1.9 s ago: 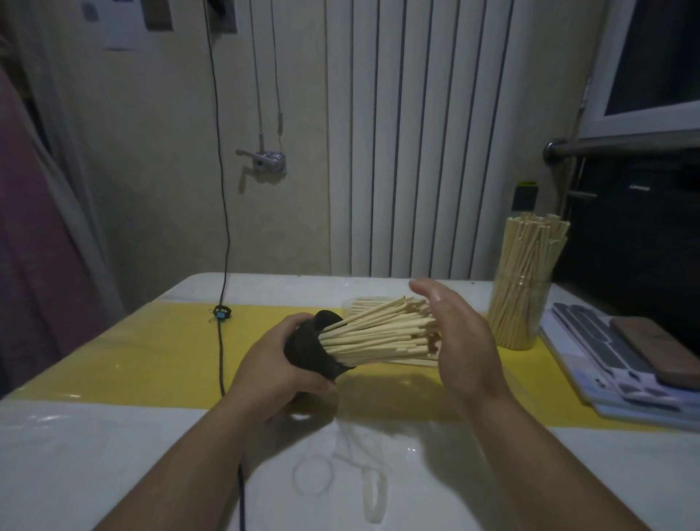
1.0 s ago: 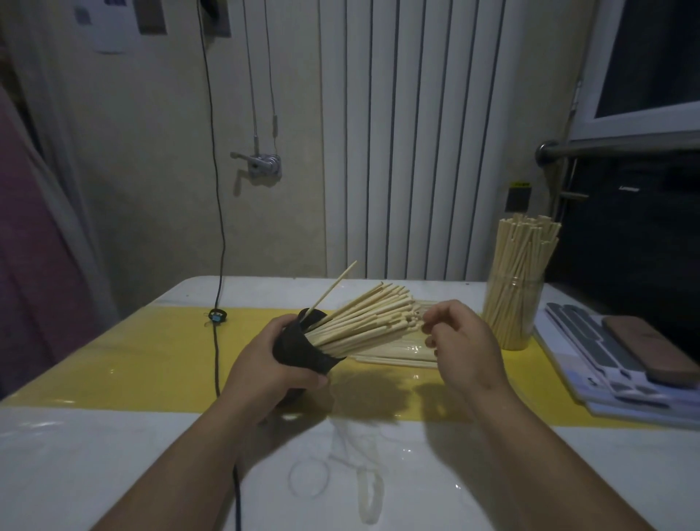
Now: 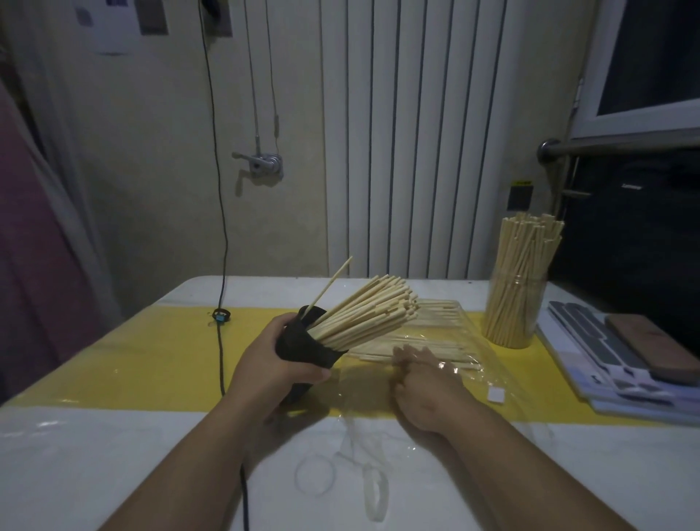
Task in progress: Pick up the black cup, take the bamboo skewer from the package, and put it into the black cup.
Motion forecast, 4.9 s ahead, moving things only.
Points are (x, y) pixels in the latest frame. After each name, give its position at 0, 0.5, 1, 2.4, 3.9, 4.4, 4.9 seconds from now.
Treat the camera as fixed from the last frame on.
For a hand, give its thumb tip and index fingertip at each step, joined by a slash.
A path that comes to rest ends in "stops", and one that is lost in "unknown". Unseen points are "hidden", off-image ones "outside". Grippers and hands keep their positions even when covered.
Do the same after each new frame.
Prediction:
clear plastic skewer bag: (422, 370) (422, 371) (423, 371) (422, 366) (407, 384) stops
bunch of bamboo skewers: (413, 354) (418, 356) (417, 352) (440, 381) (490, 300) (439, 316) (393, 323)
left hand: (330, 375)/(310, 318) (328, 376)/(310, 319) (329, 377)/(309, 319) (326, 375)/(307, 319) (330, 383)/(316, 321) (331, 389)/(325, 321) (333, 391)/(326, 321)
right hand: (391, 379)/(390, 347) (397, 360)/(388, 357) (388, 361)/(386, 356) (382, 388)/(416, 388) (439, 270)/(435, 260) (403, 292)/(404, 311) (440, 288)/(419, 292)

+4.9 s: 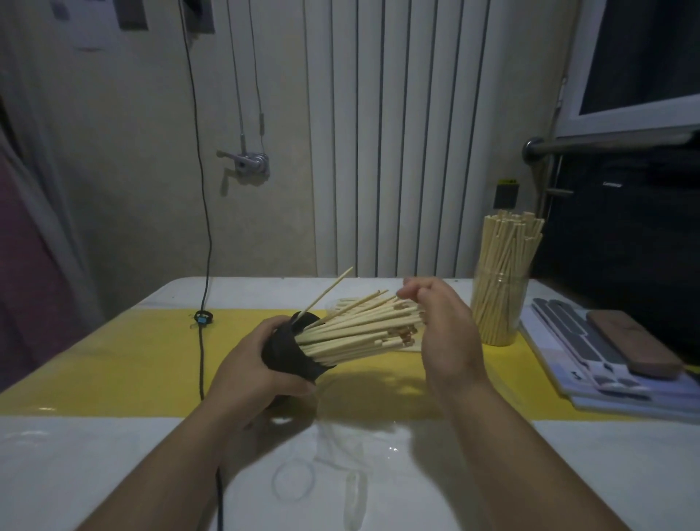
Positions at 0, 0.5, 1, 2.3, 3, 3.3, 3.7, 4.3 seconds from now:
clear plastic skewer bag: (388, 382) (388, 382) (388, 382) (404, 369) stops
bunch of bamboo skewers: (392, 343) (392, 343) (392, 343) (392, 343) (387, 347) (388, 348) (394, 360) (399, 390)
left hand: (312, 393)/(306, 321) (316, 395)/(309, 321) (313, 396)/(308, 324) (308, 368)/(282, 317) stops
right hand: (419, 287)/(398, 292) (390, 290)/(367, 287) (400, 290)/(369, 285) (379, 378)/(396, 343) (382, 351)/(375, 346) (380, 348)/(374, 348) (381, 369)/(380, 365) (381, 389)/(383, 394)

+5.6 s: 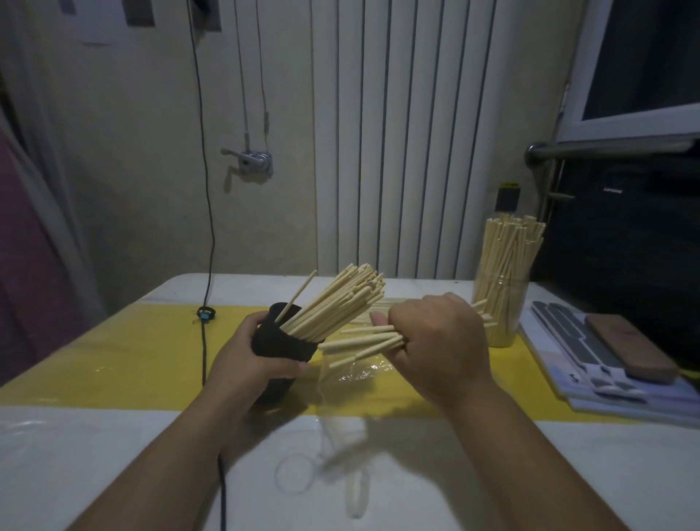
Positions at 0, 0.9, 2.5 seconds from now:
bunch of bamboo skewers: (407, 334) (428, 306) (350, 325)
left hand: (314, 370)/(285, 319) (307, 392)/(307, 321) (310, 392)/(308, 317)
right hand: (379, 307)/(405, 340) (394, 273)/(392, 303) (406, 286)/(381, 278)

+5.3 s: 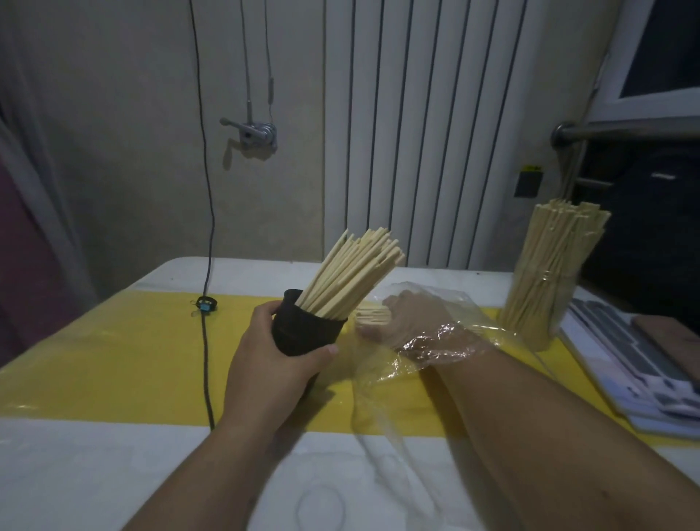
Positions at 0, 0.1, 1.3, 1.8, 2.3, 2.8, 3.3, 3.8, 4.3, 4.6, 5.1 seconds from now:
clear plastic skewer bag: (429, 345) (429, 346) (445, 395) (443, 390) (450, 393) (445, 391) (443, 389) (442, 387) (451, 393) (468, 410) (459, 419)
bunch of bamboo skewers: (407, 317) (407, 318) (447, 399) (455, 396) (458, 400) (454, 402) (454, 404) (455, 401) (490, 418) (513, 382) (502, 311)
left hand: (338, 346)/(296, 304) (338, 345)/(294, 302) (344, 364)/(304, 309) (339, 363)/(299, 307) (338, 361)/(295, 308) (337, 361)/(292, 308) (336, 361)/(291, 308) (336, 360)/(291, 309) (336, 362)/(291, 308) (335, 361)/(291, 307) (335, 376)/(301, 308)
right hand: (367, 330)/(394, 314) (366, 329)/(396, 316) (387, 438)/(396, 376) (376, 401)/(403, 369) (405, 420)/(419, 402) (408, 402)/(410, 396) (405, 410)/(406, 394) (421, 413)/(415, 399) (408, 397)/(420, 403) (409, 376)/(468, 390) (505, 279)/(480, 298)

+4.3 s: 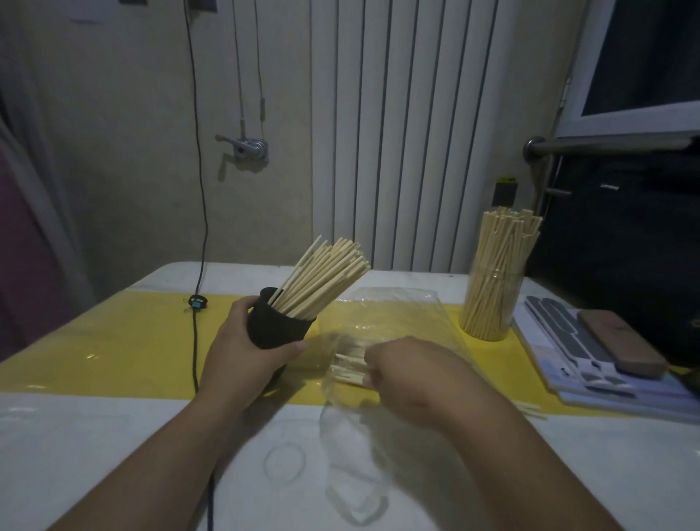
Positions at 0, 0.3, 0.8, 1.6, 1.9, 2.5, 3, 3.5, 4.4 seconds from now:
black cup: (275, 328) (274, 329) (275, 330) (288, 335) (288, 336) (285, 334) (275, 332) stops
bunch of bamboo skewers: (427, 385) (430, 347) (424, 292) (411, 301) (384, 309) (345, 311) hidden hidden hidden
bunch of bamboo skewers: hidden hidden (396, 371) (396, 371) (396, 371) (396, 371) (396, 371) (396, 371) (409, 380)
left hand: (304, 344)/(266, 299) (303, 343)/(266, 298) (303, 356)/(276, 299) (309, 375)/(305, 305) (309, 376)/(305, 306) (305, 371)/(300, 305) (304, 360)/(287, 304) (304, 359)/(283, 299) (304, 357)/(281, 300)
right hand: (360, 369)/(371, 375) (352, 346)/(395, 353) (423, 267)/(411, 284) (410, 272)/(410, 296) (372, 282)/(390, 278) (385, 286)/(371, 267) (421, 313)/(408, 315) (382, 392)/(369, 389) (360, 388)/(367, 376)

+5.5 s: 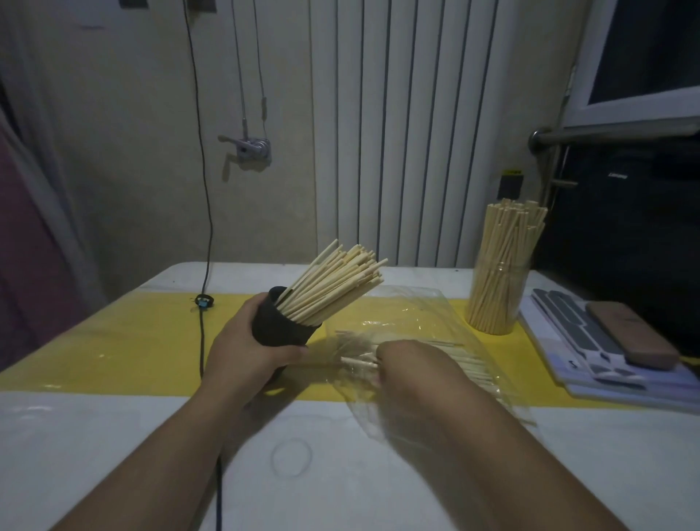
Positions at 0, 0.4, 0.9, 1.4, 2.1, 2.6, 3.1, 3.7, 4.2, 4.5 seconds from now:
clear plastic skewer bag: (416, 359) (411, 362) (385, 360) (392, 373) (392, 373) (392, 373) (392, 373) (393, 370) (415, 360) (417, 361)
bunch of bamboo skewers: (432, 374) (455, 363) (418, 312) (430, 272) (406, 290) (365, 304) (345, 308) hidden hidden hidden
left hand: (307, 352)/(283, 295) (308, 352)/(282, 295) (307, 353)/(284, 300) (308, 355)/(285, 297) (310, 375)/(304, 304) (314, 375)/(308, 305) (313, 374)/(306, 304) (308, 361)/(290, 302) stops
right hand: (385, 381)/(386, 380) (360, 368)/(383, 361) (382, 287)/(399, 317) (418, 258)/(414, 258) (403, 265)/(402, 283) (439, 263)/(420, 259) (392, 281)/(376, 260) (391, 360)/(384, 380) (375, 387)/(368, 356) (381, 384)/(378, 369)

